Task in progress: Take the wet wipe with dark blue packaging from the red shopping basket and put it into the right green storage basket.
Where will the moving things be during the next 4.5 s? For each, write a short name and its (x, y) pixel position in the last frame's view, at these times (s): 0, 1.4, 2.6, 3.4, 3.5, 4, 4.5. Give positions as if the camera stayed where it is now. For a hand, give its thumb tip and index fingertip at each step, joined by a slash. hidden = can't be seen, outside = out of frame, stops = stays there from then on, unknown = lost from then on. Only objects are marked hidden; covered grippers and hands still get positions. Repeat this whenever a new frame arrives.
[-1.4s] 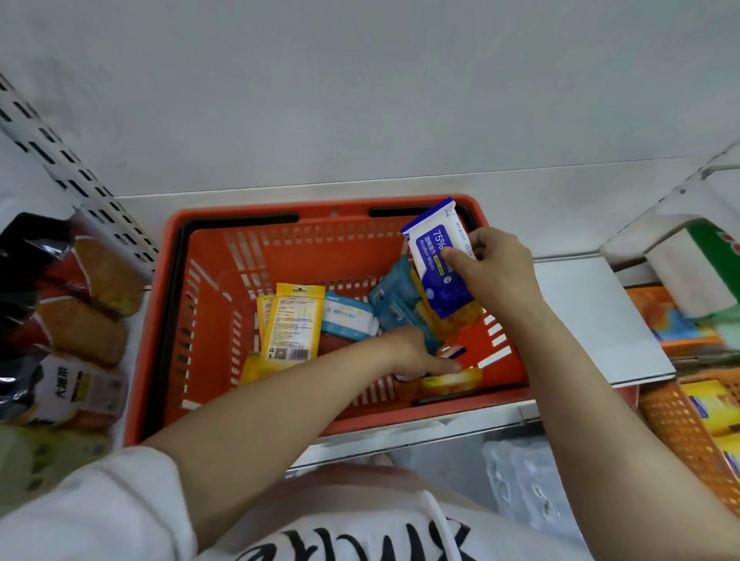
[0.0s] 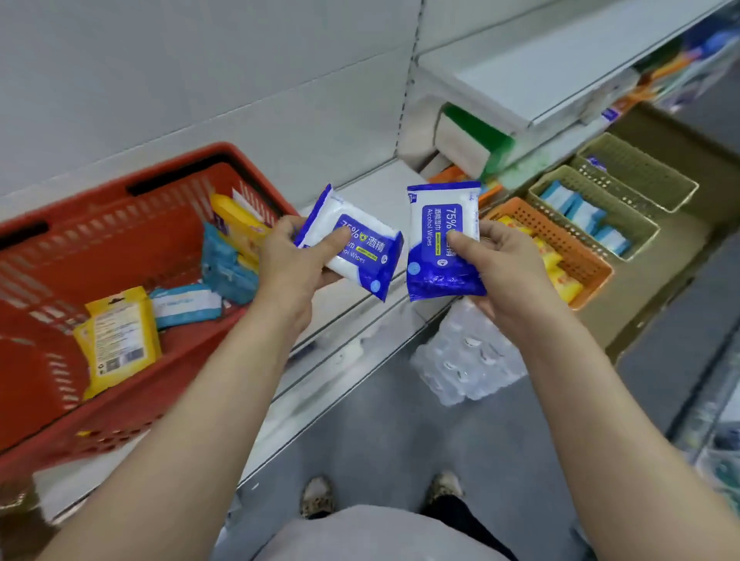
dark blue alcohol wipe pack: (445, 241) outside (675, 133) (659, 157) (660, 157) (733, 110) (733, 110)
dark blue alcohol wipe pack: (350, 243) (733, 185) (638, 175) (633, 172) (634, 172) (649, 167) (642, 202)
left hand: (346, 232)/(324, 226) (726, 185)/(702, 180) (638, 173)/(614, 184) (628, 171)/(611, 180) (629, 171)/(613, 179) (642, 167)/(620, 175) (628, 194)/(609, 194)
right hand: (445, 235)/(452, 229) outside (617, 164)/(611, 160) (608, 185)/(591, 184) (606, 186)/(593, 184) (639, 154)/(626, 158) (634, 200)/(624, 201)

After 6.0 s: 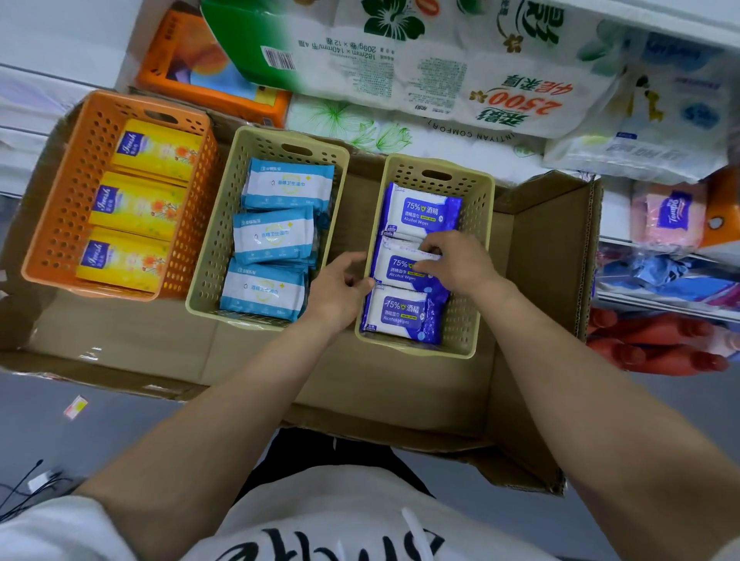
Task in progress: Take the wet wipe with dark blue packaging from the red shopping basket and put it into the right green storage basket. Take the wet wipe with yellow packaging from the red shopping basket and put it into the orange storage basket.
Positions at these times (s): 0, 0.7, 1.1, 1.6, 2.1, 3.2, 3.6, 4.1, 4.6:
left hand: (372, 275)/(364, 251) (371, 275)/(365, 251) (372, 275)/(366, 252) (315, 260)/(298, 240) outside outside outside outside outside
right hand: (415, 264)/(423, 249) (417, 251)/(429, 230) (419, 250)/(432, 227) (401, 225)/(414, 215) outside outside outside outside outside

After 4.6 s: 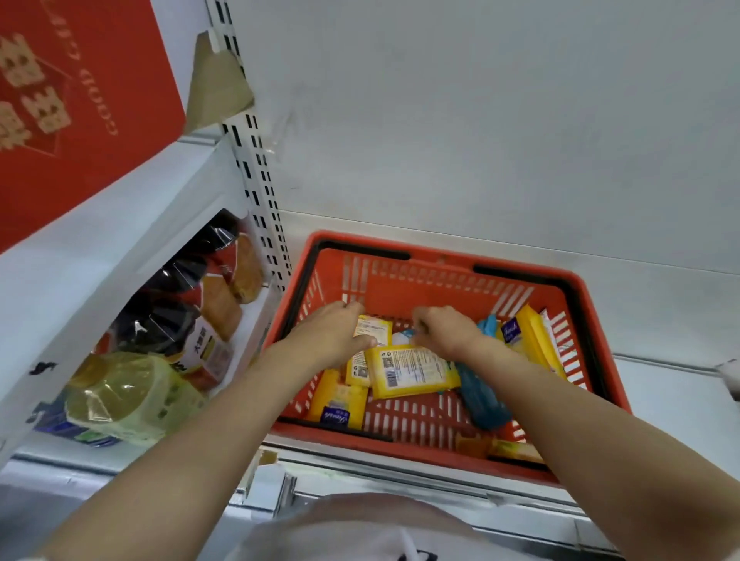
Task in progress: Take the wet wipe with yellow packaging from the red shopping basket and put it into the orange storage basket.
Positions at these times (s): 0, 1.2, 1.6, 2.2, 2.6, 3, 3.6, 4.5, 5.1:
yellow wet wipe pack: (412, 370) (488, 322) (457, 317) (455, 336) (573, 411) outside hidden outside outside
yellow wet wipe pack: (368, 349) (401, 318) (408, 304) (388, 306) (463, 362) outside hidden outside outside
left hand: (376, 338)/(362, 302) (400, 317)/(395, 311) (411, 290)/(409, 287) (389, 292)/(390, 288) (471, 349)/(467, 347) outside unknown
right hand: (412, 339)/(421, 333) (474, 328)/(477, 318) (449, 296)/(427, 307) (460, 327)/(480, 318) (613, 398)/(657, 397) outside unknown

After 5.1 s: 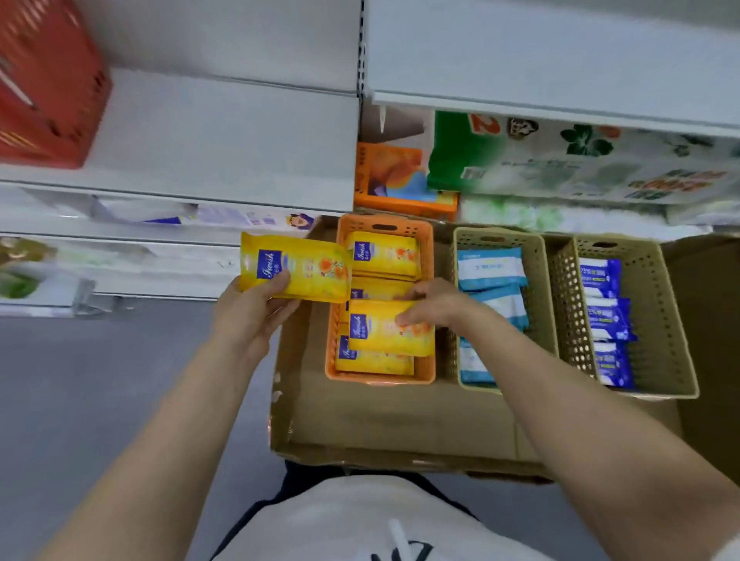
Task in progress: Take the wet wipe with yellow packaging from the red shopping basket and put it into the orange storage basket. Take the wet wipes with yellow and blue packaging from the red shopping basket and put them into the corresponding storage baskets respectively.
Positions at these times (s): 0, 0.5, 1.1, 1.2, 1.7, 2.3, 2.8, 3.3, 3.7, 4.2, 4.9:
yellow wet wipe pack: (390, 327) (370, 351) stops
yellow wet wipe pack: (296, 268) (315, 277) (382, 250) (387, 249) (374, 250) (371, 249) (388, 254) stops
left hand: (291, 276)/(281, 267) (306, 282)/(294, 275) (342, 278)/(325, 271) (343, 285)/(328, 274) (339, 290)/(335, 279) (340, 288)/(334, 279) (232, 292)/(214, 258) outside outside outside outside
right hand: (395, 323)/(399, 299) (377, 344)/(384, 322) (392, 248)/(394, 229) (396, 247)/(396, 228) (379, 242)/(389, 222) (378, 247)/(389, 227) (383, 224)/(386, 202) (75, 360)/(78, 304) outside outside outside/(8, 63)

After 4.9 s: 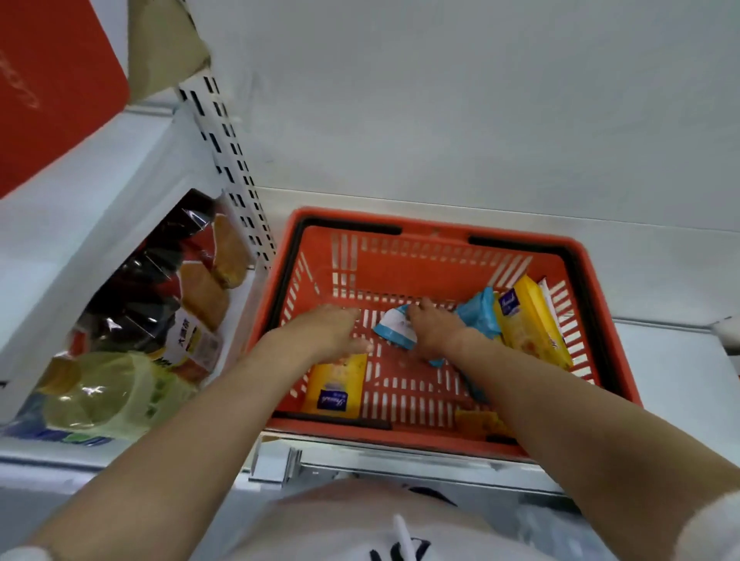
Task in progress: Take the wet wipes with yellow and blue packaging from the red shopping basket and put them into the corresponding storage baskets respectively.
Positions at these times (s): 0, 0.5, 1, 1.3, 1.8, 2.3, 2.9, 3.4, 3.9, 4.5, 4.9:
yellow wet wipe pack: (335, 384) (351, 387) (421, 382) (423, 390) (396, 305) (370, 273) outside outside outside outside outside
light blue wet wipe pack: (401, 330) (420, 326) (454, 330) (464, 323) (490, 312) (452, 298) outside outside outside outside outside
left hand: (372, 345)/(353, 315) (387, 349)/(349, 340) (411, 373)/(399, 337) (414, 389)/(408, 345) (387, 312)/(371, 298) (365, 280)/(353, 264) outside outside outside outside outside
right hand: (408, 357)/(414, 314) (442, 329)/(434, 332) (450, 313)/(463, 322) (461, 331)/(469, 327) (467, 296)/(456, 304) (457, 303)/(447, 296) outside outside outside outside outside

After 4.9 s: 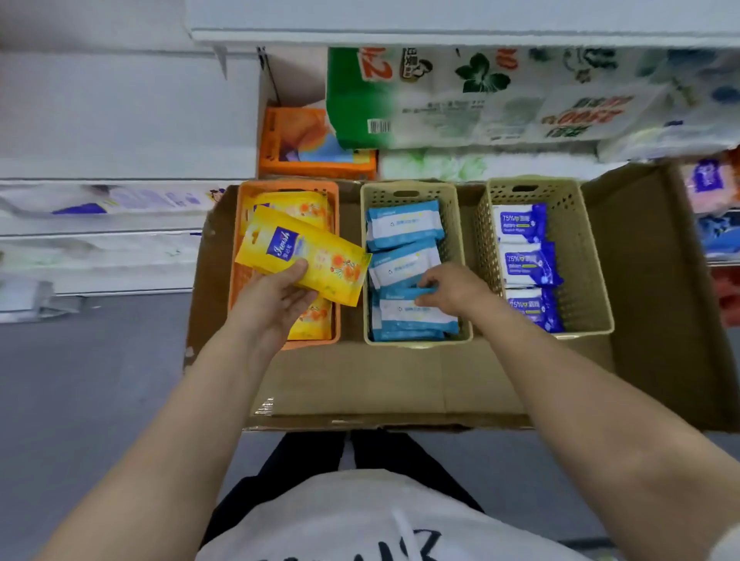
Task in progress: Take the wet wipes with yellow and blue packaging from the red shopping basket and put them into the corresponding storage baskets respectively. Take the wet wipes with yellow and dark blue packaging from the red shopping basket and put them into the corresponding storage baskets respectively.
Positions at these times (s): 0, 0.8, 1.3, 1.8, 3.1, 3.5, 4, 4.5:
yellow wet wipe pack: (304, 256) (298, 244) (301, 251) (290, 265) (274, 266) (279, 261) stops
left hand: (307, 262)/(297, 256) (300, 251)/(291, 245) (299, 257)/(296, 251) (236, 266)/(227, 256) (221, 270)/(228, 268) (121, 294)/(110, 278) outside outside
right hand: (414, 300)/(419, 283) (399, 281)/(399, 251) (306, 239)/(315, 228) (293, 258)/(297, 238) (285, 267)/(291, 231) (242, 237)/(246, 198) outside outside

